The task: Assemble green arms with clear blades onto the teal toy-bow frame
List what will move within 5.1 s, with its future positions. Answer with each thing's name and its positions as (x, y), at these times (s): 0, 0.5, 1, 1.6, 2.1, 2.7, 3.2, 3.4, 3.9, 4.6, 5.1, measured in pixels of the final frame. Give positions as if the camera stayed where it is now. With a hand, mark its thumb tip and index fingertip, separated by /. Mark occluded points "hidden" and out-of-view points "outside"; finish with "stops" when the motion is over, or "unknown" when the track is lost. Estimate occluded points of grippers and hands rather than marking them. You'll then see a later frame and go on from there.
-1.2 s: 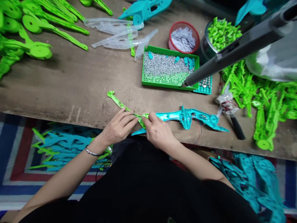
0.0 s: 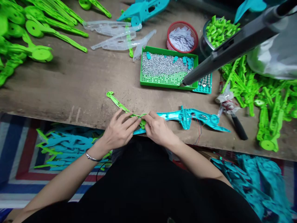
left hand: (133, 129)/(143, 120) (138, 132)/(143, 121) (143, 130)/(144, 117) (145, 129)/(144, 118) (145, 130)/(145, 118) (153, 134)/(153, 118) (154, 132)/(156, 117) (155, 134)/(156, 116) (154, 135)/(150, 119) (154, 134)/(155, 118) (157, 138)/(157, 118)
right hand: (147, 122)/(142, 121) (146, 123)/(141, 122) (147, 122)/(142, 115) (151, 117)/(148, 117) (156, 116)/(153, 118) (158, 118)/(153, 115) (163, 117)/(160, 119) (163, 116)/(160, 119) (157, 116)/(157, 118) (162, 117)/(159, 119) (163, 117)/(159, 120)

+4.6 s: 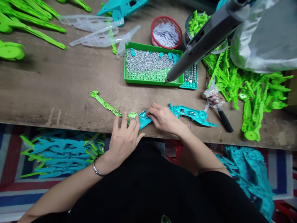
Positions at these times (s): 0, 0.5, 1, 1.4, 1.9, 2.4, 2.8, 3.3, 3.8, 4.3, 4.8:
clear plastic blade: (99, 42) (99, 42) (99, 42) (99, 42) (99, 42) (99, 42) (102, 35) (51, 91) (84, 125) (91, 123) (94, 119)
left hand: (142, 132)/(142, 116) (146, 136)/(144, 116) (144, 133)/(143, 116) (143, 132)/(143, 116) (144, 132)/(143, 115) (105, 62)/(111, 58) (110, 41)/(108, 37) (66, 98)/(59, 91) (90, 127)/(87, 122) (98, 126)/(95, 122) (99, 121)/(91, 113)
right hand: (149, 114)/(147, 117) (150, 114)/(147, 118) (159, 112)/(154, 114) (161, 113)/(157, 114) (161, 112)/(159, 116) (163, 113)/(159, 111) (162, 112)/(157, 111) (130, 110)/(126, 113) (124, 114)/(122, 118) (126, 113)/(121, 120) (129, 114)/(121, 120)

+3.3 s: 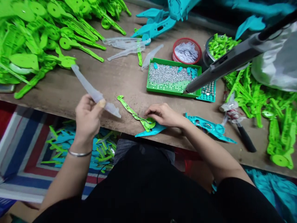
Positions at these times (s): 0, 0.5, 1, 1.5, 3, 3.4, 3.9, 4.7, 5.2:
clear plastic blade: (95, 93) (110, 123) (116, 122) (118, 118) (130, 117) (130, 116) (130, 115) stops
left hand: (105, 99)/(99, 94) (116, 125)/(112, 121) (122, 125)/(119, 121) (123, 120)/(116, 113) (139, 122)/(121, 103) (139, 121)/(119, 103) (136, 117)/(118, 103) (136, 120)/(122, 101) (139, 119)/(123, 101)
right hand: (149, 115)/(145, 117) (144, 117)/(141, 121) (145, 117)/(140, 122) (147, 118)/(139, 123) (147, 119)/(139, 121) (148, 119)/(139, 121) (147, 119)/(139, 122) (148, 119)/(139, 119) (147, 118)/(136, 115)

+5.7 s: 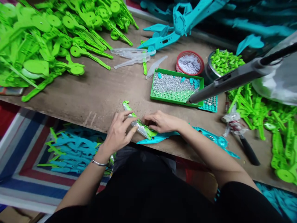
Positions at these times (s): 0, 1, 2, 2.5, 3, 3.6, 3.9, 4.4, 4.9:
green arm cover with disc: (88, 55) (88, 55) (86, 58) (83, 75) (80, 98) (138, 108) (136, 113) (135, 115) (131, 112)
left hand: (136, 127)/(138, 118) (139, 136)/(137, 112) (109, 67)/(107, 66) unknown
right hand: (151, 126)/(145, 127) (144, 123)/(139, 120) (145, 122)/(139, 121) (144, 123)/(140, 119) (148, 120)/(143, 119) (146, 121)/(143, 116) (144, 124)/(141, 120) (142, 126)/(139, 123) (132, 130)/(134, 112)

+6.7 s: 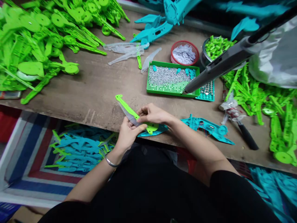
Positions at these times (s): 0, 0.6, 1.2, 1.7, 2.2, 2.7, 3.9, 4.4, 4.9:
clear plastic blade: (129, 116) (129, 117) (137, 112) (144, 103) (138, 107) (138, 103) stops
green arm cover with disc: (133, 113) (133, 115) (140, 109) (146, 101) (141, 104) (142, 101) stops
teal toy-bow frame: (191, 124) (191, 124) (189, 122) (181, 114) (174, 119) (182, 115) (184, 107) stops
gray electric screwdriver: (220, 66) (220, 66) (220, 66) (220, 66) (220, 66) (220, 66) (193, 61) (184, 76) (173, 93)
left hand: (147, 125)/(138, 116) (151, 125)/(138, 118) (154, 129)/(149, 118) (153, 156)/(162, 126) (148, 136)/(146, 118) (149, 127)/(139, 113) (155, 120)/(148, 105) (156, 120)/(149, 105) (153, 118)/(150, 107)
right hand: (137, 122)/(135, 120) (140, 113)/(147, 118) (143, 108)/(143, 114) (147, 105)/(147, 111) (142, 103)/(155, 111) (187, 87)/(211, 81) (168, 65)/(172, 67) unknown

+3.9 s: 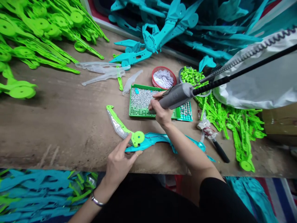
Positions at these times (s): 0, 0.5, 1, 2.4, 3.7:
gray electric screwdriver: (174, 98) (167, 115) (158, 138) (165, 105) (159, 96)

